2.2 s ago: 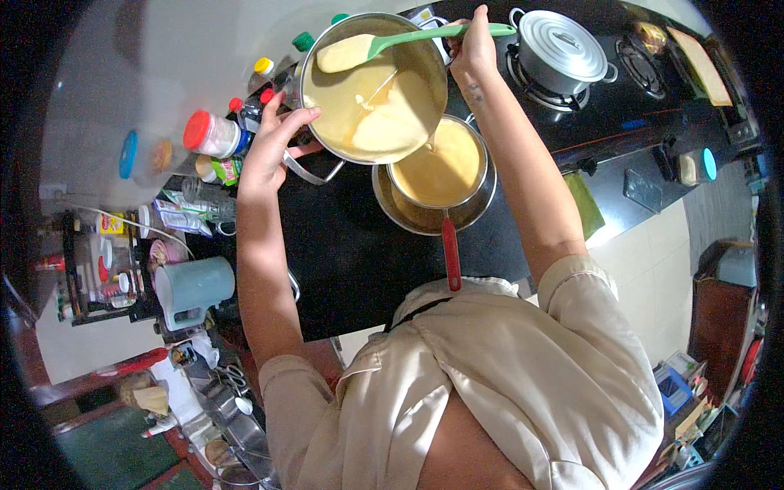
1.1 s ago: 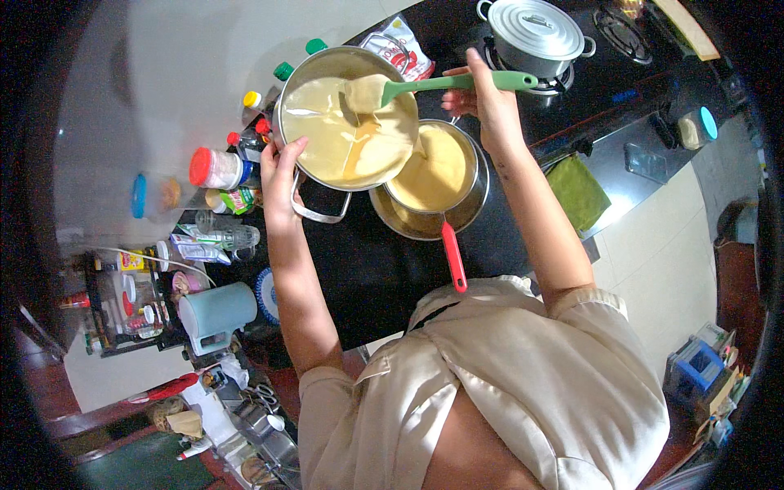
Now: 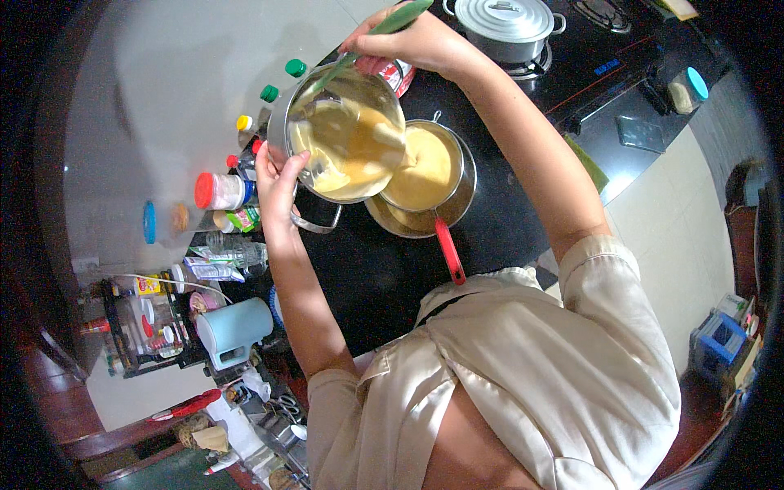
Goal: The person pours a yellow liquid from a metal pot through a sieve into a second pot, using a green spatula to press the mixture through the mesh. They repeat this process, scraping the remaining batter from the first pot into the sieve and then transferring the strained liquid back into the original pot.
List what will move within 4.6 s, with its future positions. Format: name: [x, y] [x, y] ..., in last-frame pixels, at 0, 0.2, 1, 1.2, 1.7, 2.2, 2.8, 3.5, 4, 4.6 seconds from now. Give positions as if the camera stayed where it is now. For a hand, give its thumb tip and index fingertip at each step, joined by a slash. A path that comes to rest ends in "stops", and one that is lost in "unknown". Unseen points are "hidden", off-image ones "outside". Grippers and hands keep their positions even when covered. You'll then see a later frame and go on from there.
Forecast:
steel pot with two handles: [338, 132] [338, 131] [343, 130] [340, 131] [344, 133] [344, 134] [359, 129] [357, 125] [367, 130] [358, 135]
green spatula: [355, 53] [358, 109] [378, 78] [395, 72] [404, 117] [435, 144] [431, 173] [435, 184] [443, 166] [481, 130]
left hand: [303, 152]/[274, 139] [310, 149]/[276, 135] [332, 143]/[281, 121] [331, 145]/[277, 128] [327, 144]/[273, 132] [333, 155]/[278, 132] [356, 149]/[296, 124] [354, 145]/[293, 115] [364, 164]/[305, 117] [354, 167]/[297, 124]
right hand: [352, 49]/[346, 54] [351, 113]/[348, 113] [377, 87]/[371, 81] [385, 81]/[382, 73] [400, 128]/[397, 117] [442, 139]/[439, 141] [448, 154]/[425, 164] [449, 197]/[447, 195] [446, 169]/[443, 163] [495, 129]/[482, 127]

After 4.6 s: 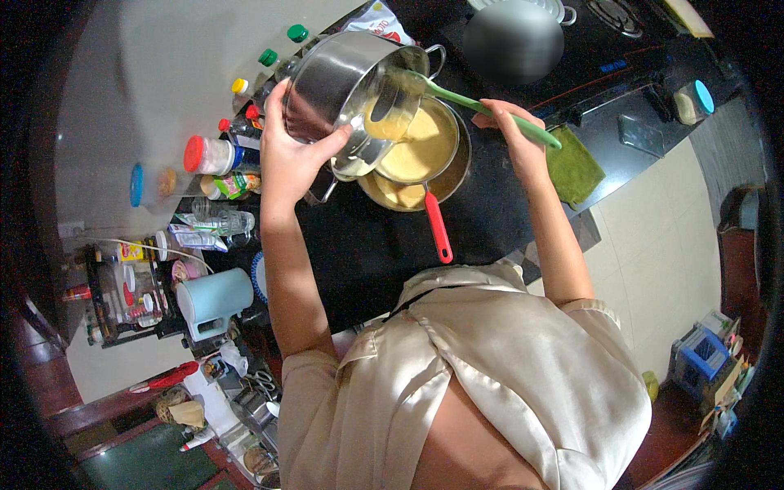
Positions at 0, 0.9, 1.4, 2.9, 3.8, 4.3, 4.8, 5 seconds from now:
steel pot with two handles: [355, 98] [365, 93] [333, 103] [347, 77] [342, 83] [313, 99] [319, 229] [336, 228]
green spatula: [481, 108] [468, 144] [478, 115] [490, 113] [477, 121] [484, 123] [479, 122] [476, 124]
left hand: [347, 129]/[295, 83] [361, 129]/[304, 78] [311, 131]/[260, 96] [327, 104]/[278, 72] [313, 110]/[277, 96] [268, 142]/[277, 125] [299, 267]/[314, 257] [314, 264]/[329, 255]
right hand: [496, 108]/[483, 105] [476, 144]/[471, 138] [497, 106]/[482, 108] [512, 102]/[498, 106] [506, 108]/[489, 114] [501, 110]/[491, 118] stops

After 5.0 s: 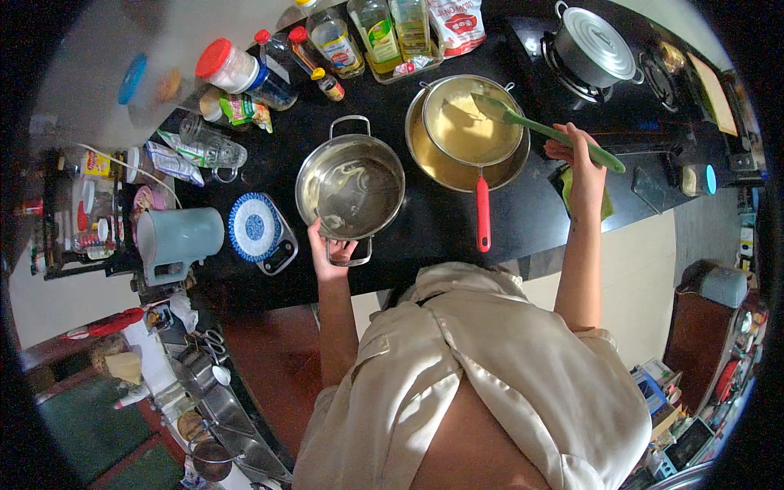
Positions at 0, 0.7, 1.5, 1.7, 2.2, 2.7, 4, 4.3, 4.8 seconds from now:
green spatula: [548, 131] [544, 130] [531, 124] [539, 123] [512, 157] [526, 136] [521, 151] [535, 134] [514, 141]
mesh sieve with red handle: [473, 121] [473, 121] [465, 110] [461, 104] [468, 117] stops
left hand: [314, 221]/[329, 215] [344, 214]/[331, 203] [446, 177]/[449, 204] [439, 174]/[438, 197] stops
right hand: [574, 127]/[560, 127] [555, 125]/[549, 124] [545, 124]/[540, 123] [560, 127]/[550, 122] [520, 162]/[521, 157] [527, 141]/[530, 134] [523, 162]/[525, 155] [534, 140]/[538, 134] [516, 143]/[516, 146]

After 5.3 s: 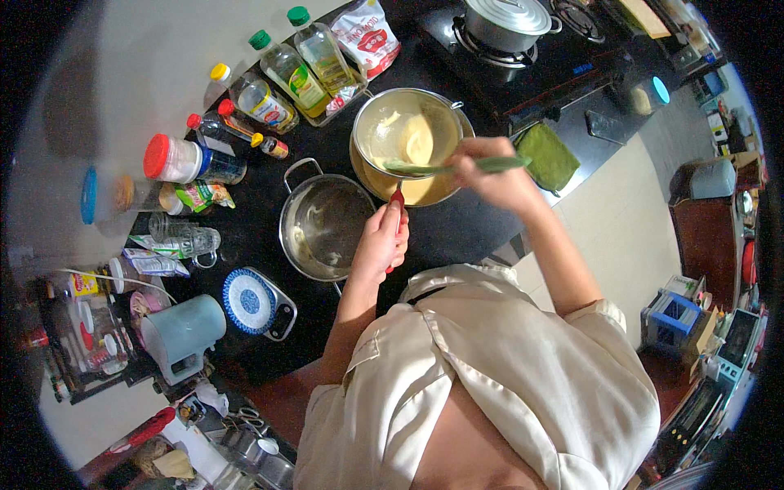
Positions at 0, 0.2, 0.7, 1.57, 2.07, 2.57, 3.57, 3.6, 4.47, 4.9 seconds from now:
green spatula: [453, 168] [470, 121] [466, 145] [451, 168] [476, 154] [470, 132] [453, 175] [457, 173] [461, 153] [473, 148]
left hand: [396, 202]/[405, 221] [398, 203]/[407, 222] [390, 201]/[400, 220] [398, 204]/[408, 222] [392, 207]/[400, 226] [388, 203]/[395, 225] [395, 206]/[404, 226] [395, 207]/[403, 226] [385, 208]/[394, 227] [386, 211]/[393, 233]
right hand: [459, 161]/[453, 165] [477, 117]/[469, 124] [472, 150]/[470, 144] [462, 151]/[457, 159] [487, 135]/[477, 146] [474, 142]/[469, 134] [463, 159]/[461, 162] [464, 162]/[460, 167] [473, 136]/[463, 147] [477, 131]/[470, 146]

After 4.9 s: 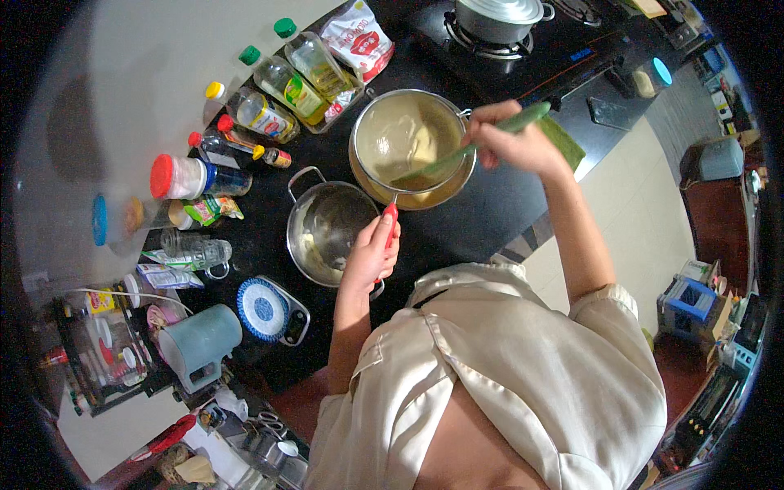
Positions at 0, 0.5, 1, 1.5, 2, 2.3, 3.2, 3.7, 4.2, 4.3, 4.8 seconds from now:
green spatula: [470, 147] [466, 125] [478, 124] [454, 149] [452, 145] [477, 105] [462, 132] [508, 107] [482, 100] [485, 110] [483, 102]
mesh sieve with red handle: [409, 141] [411, 133] [415, 134] [412, 135] [406, 132] [411, 136] [403, 132] [384, 126] [398, 121] stops
left hand: [389, 215]/[397, 236] [393, 208]/[399, 230] [400, 208]/[408, 230] [396, 209]/[404, 229] [382, 211]/[391, 229] [387, 212]/[393, 231] [389, 210]/[401, 231] [355, 210]/[367, 229] unknown
right hand: [472, 130]/[468, 146] [468, 134]/[467, 126] [489, 113]/[478, 123] [460, 142]/[456, 149] [466, 127]/[460, 139] [476, 102]/[474, 104] [505, 116]/[484, 125] [562, 120]/[545, 120] [499, 87]/[480, 95] [499, 95]/[482, 105] [501, 88]/[483, 98]

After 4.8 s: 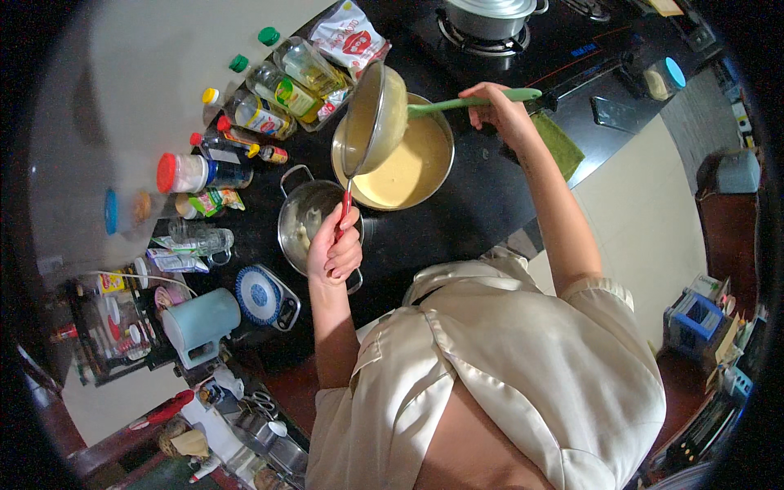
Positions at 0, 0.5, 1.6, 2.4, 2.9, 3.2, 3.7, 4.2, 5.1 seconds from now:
green spatula: [463, 102] [454, 132] [467, 121] [471, 142] [404, 176] [422, 127] [399, 153] [419, 142] [344, 138]
mesh sieve with red handle: [374, 120] [381, 110] [365, 129] [348, 120] [281, 200] [302, 230] [316, 225] stops
left hand: [336, 206]/[341, 224] [351, 192]/[357, 206] [357, 204]/[372, 223] [317, 216]/[321, 234] [283, 279]/[304, 299] [308, 285]/[332, 307] [319, 283]/[322, 294] [293, 281]/[289, 284] [286, 263]/[283, 264]
right hand: [481, 87]/[464, 97] [478, 106]/[465, 121] [483, 103]/[468, 116] [479, 111]/[473, 138] [400, 188]/[398, 177] [421, 125]/[432, 117] [388, 160]/[395, 151] [413, 126]/[413, 131] [335, 156]/[337, 144]

